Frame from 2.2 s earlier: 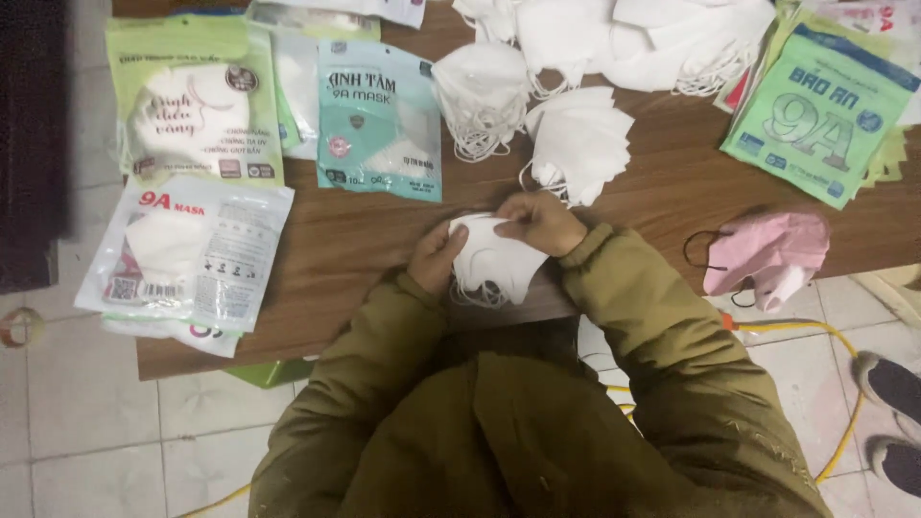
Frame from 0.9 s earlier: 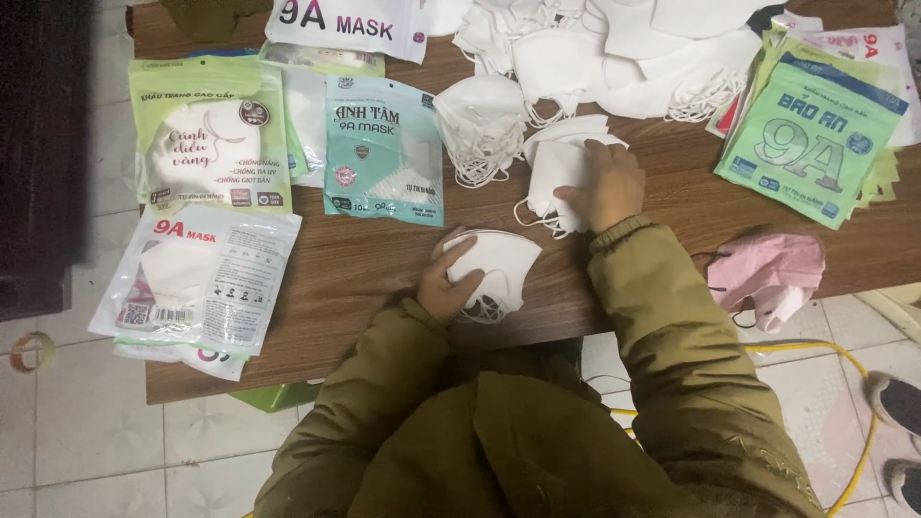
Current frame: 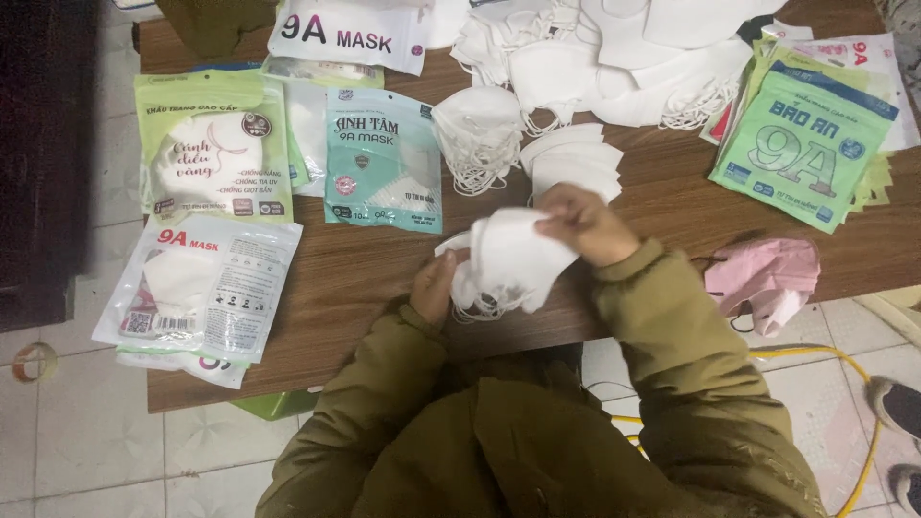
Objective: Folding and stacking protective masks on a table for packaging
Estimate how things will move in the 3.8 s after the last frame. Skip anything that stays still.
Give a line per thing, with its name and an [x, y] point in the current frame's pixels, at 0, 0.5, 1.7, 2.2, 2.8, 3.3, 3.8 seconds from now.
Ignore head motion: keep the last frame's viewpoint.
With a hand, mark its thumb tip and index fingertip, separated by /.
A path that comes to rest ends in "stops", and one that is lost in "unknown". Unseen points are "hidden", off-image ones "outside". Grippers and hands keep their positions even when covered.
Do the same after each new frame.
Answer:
stack of white folded masks: [472, 273] [473, 276] [492, 271] [492, 271] [489, 278] [495, 274] [496, 276]
white folded mask: [518, 256] [512, 236] hidden hidden hidden hidden hidden
white folded mask: hidden hidden [567, 184] [559, 197] [493, 282] hidden hidden
right hand: [533, 228]/[535, 209] [537, 210]/[540, 198] [561, 197]/[583, 152] [576, 180]/[583, 171] [492, 261]/[493, 247] [565, 188]/[583, 145] [580, 183]/[589, 160]

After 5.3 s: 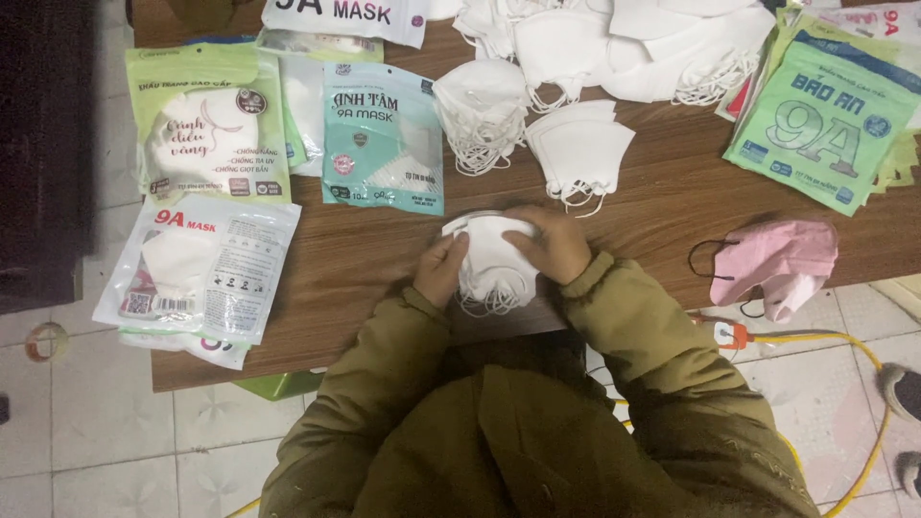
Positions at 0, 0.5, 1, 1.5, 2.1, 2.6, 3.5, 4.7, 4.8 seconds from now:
stack of white folded masks: [492, 258] [505, 245] [460, 225] [474, 240] [422, 222] [472, 246] stops
white folded mask: hidden [510, 241] [541, 204] [477, 240] hidden hidden hidden hidden hidden
small bunch of white masks: hidden hidden hidden hidden [481, 247] [559, 162] [566, 150] hidden hidden
white folded mask: hidden hidden hidden hidden hidden hidden hidden [561, 154] [547, 171]
left hand: [459, 237]/[472, 235] [475, 222]/[487, 209] [412, 206]/[428, 202] [445, 222]/[451, 217] [385, 217]/[397, 200] [436, 232]/[422, 197] [441, 226]/[447, 218] [434, 226]/[441, 224] [434, 225]/[444, 225]
right hand: [507, 237]/[506, 214] [533, 236]/[542, 200] [586, 201]/[584, 193] [515, 226]/[516, 226] [470, 257]/[482, 212] [567, 171]/[595, 125] [500, 209]/[501, 199] [581, 142]/[588, 130] [564, 158]/[571, 144]

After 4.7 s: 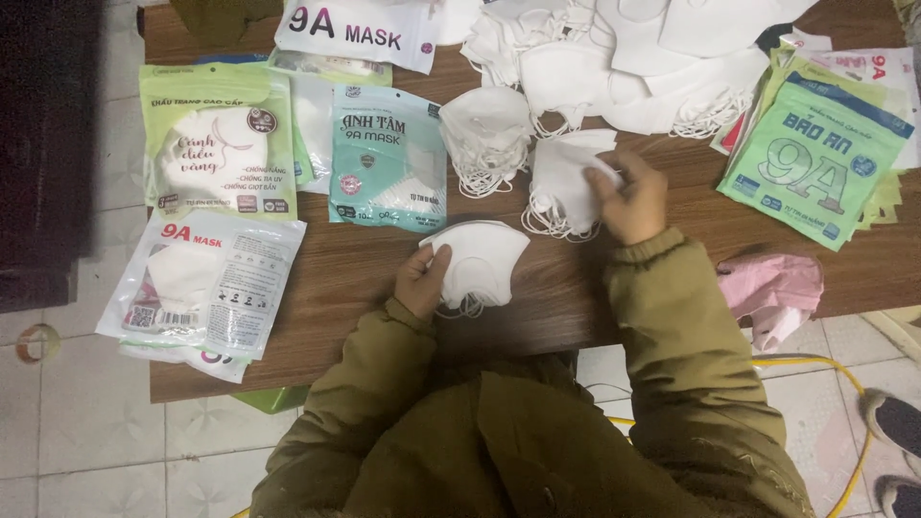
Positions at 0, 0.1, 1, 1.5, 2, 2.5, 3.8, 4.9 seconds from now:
white folded mask: [570, 183] [557, 201] [489, 264] hidden hidden hidden hidden hidden
white folded mask: hidden hidden [569, 181] [566, 185] [507, 258] [488, 270] hidden hidden
white folded mask: hidden hidden hidden hidden hidden hidden [563, 184] [486, 262]
left hand: [442, 248]/[448, 246] [442, 248]/[451, 247] [445, 249]/[454, 245] [445, 249]/[452, 245] [449, 248]/[457, 247] [459, 254]/[463, 250] [446, 243]/[456, 238] [460, 250]/[465, 237]
right hand: [590, 173]/[597, 161] [574, 189]/[581, 176] [574, 195]/[600, 148] [589, 183]/[597, 162] [514, 241]/[518, 230] [497, 255]/[502, 245] [584, 179]/[592, 165] [493, 240]/[497, 215]

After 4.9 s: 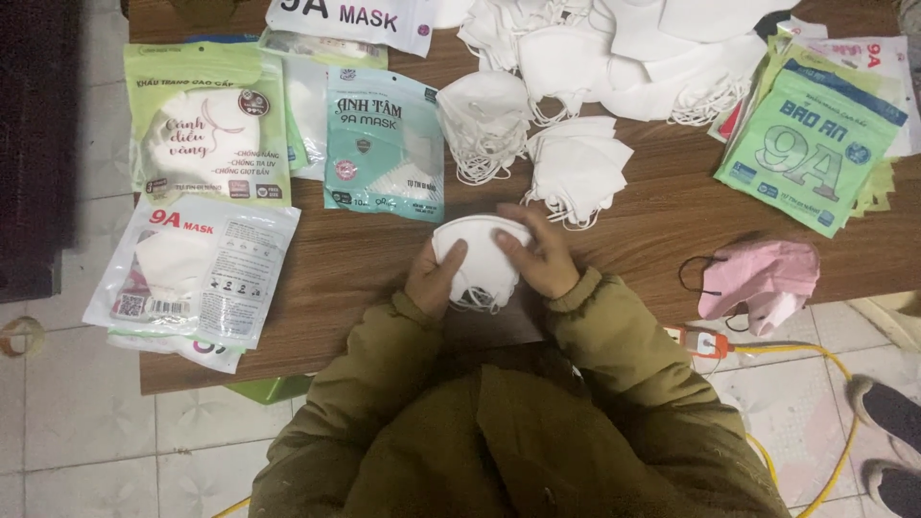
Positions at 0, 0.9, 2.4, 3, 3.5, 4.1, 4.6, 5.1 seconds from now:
white folded mask: hidden [568, 180] [493, 266] hidden hidden hidden hidden hidden
white folded mask: hidden hidden [563, 171] [549, 228] [499, 266] [496, 276] hidden hidden
left hand: [459, 245]/[463, 232] [459, 255]/[466, 244] [451, 246]/[459, 245] [450, 247]/[461, 245] [449, 245]/[465, 248] [452, 247]/[471, 257] [460, 248]/[469, 251] [460, 246]/[470, 246]
right hand: [493, 235]/[497, 209] [598, 174]/[602, 160] [574, 180]/[587, 141] [558, 198]/[567, 180] [512, 243]/[515, 228] [503, 254]/[503, 240] [566, 179]/[593, 140] [583, 167]/[589, 153]

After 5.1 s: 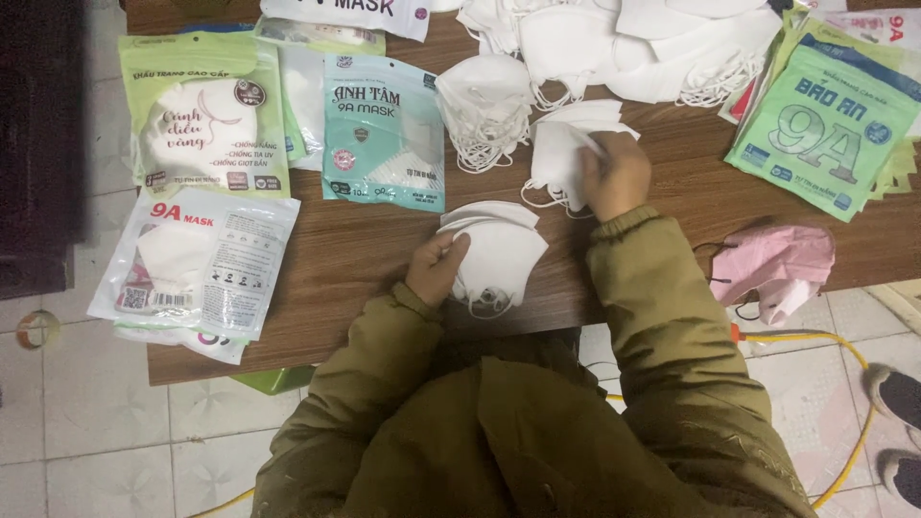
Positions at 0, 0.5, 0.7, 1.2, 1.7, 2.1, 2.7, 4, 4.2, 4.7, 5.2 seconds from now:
stack of white folded masks: [495, 253] [491, 254] [487, 247] [494, 250] [423, 217] [418, 218] [467, 240] [485, 250] [482, 251] [438, 288] [431, 296]
teal Anh Tam mask pouch: [383, 131] [383, 131] [383, 131] [383, 131] [383, 131] [383, 131] [383, 131] [383, 131] [383, 131] [381, 136] [360, 117]
white folded mask: [564, 161] [548, 198] [525, 225] [499, 247] hidden hidden hidden hidden hidden hidden hidden
bunch of white masks: hidden hidden hidden hidden [490, 252] [488, 257] [589, 154] [595, 159] stops
left hand: [461, 236]/[470, 236] [468, 226]/[469, 217] [457, 221]/[462, 209] [459, 227]/[472, 221] [371, 214]/[384, 203] [368, 217]/[380, 205] [420, 228]/[427, 218] [442, 234]/[454, 227] [447, 239]/[455, 228] [405, 276]/[412, 265] [401, 284]/[412, 278]
right hand: [585, 152]/[591, 138] [569, 180]/[576, 170] [540, 205]/[544, 197] [511, 228]/[513, 219] [490, 256]/[507, 211] [490, 262]/[496, 216] [604, 164]/[628, 113] [508, 224]/[509, 213] [498, 230]/[500, 221] [414, 222]/[404, 164] [418, 171]/[406, 130]

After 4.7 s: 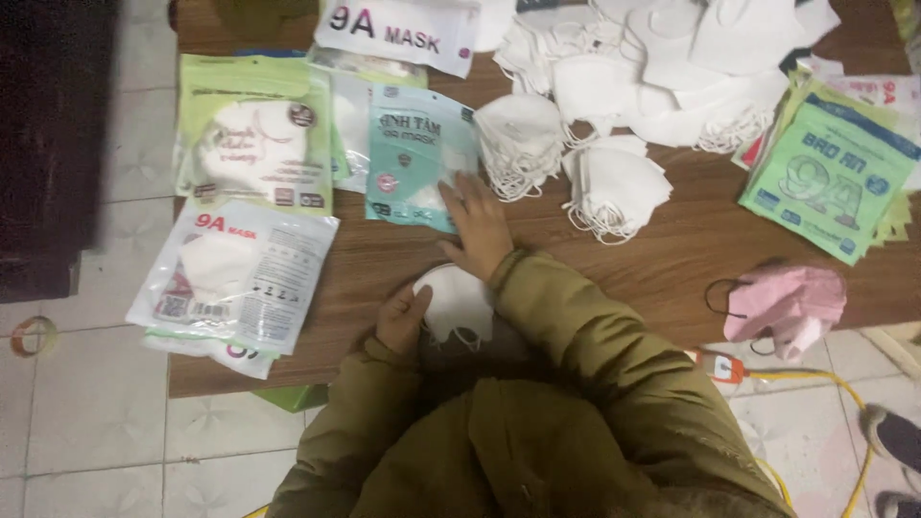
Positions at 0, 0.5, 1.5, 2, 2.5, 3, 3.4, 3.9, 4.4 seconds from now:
stack of white folded masks: [456, 304] [452, 312] [454, 313] [468, 297] [496, 279] [506, 270] [512, 265] [510, 276] [513, 274]
teal Anh Tam mask pouch: [422, 155] [405, 137] [388, 130] stops
bunch of white masks: [619, 189] [619, 189] [595, 193] [602, 196] [593, 197] [591, 198] [590, 167] stops
white folded mask: hidden hidden hidden hidden hidden [589, 202] [578, 209] [514, 274] [516, 273]
left hand: [425, 291]/[431, 280] [424, 298]/[433, 294] [426, 306]/[429, 294] [429, 283]/[437, 277] [461, 262]/[467, 257] [474, 253]/[480, 249] [477, 251]/[484, 245] [476, 257]/[487, 250] [480, 258]/[490, 248]
right hand: [440, 239]/[437, 183] [453, 189]/[446, 151] [610, 163]/[609, 142] [609, 189]/[631, 152] [588, 206]/[613, 173] [589, 207]/[614, 186] [578, 211]/[600, 185] [518, 260]/[523, 245] [571, 204]/[568, 198]

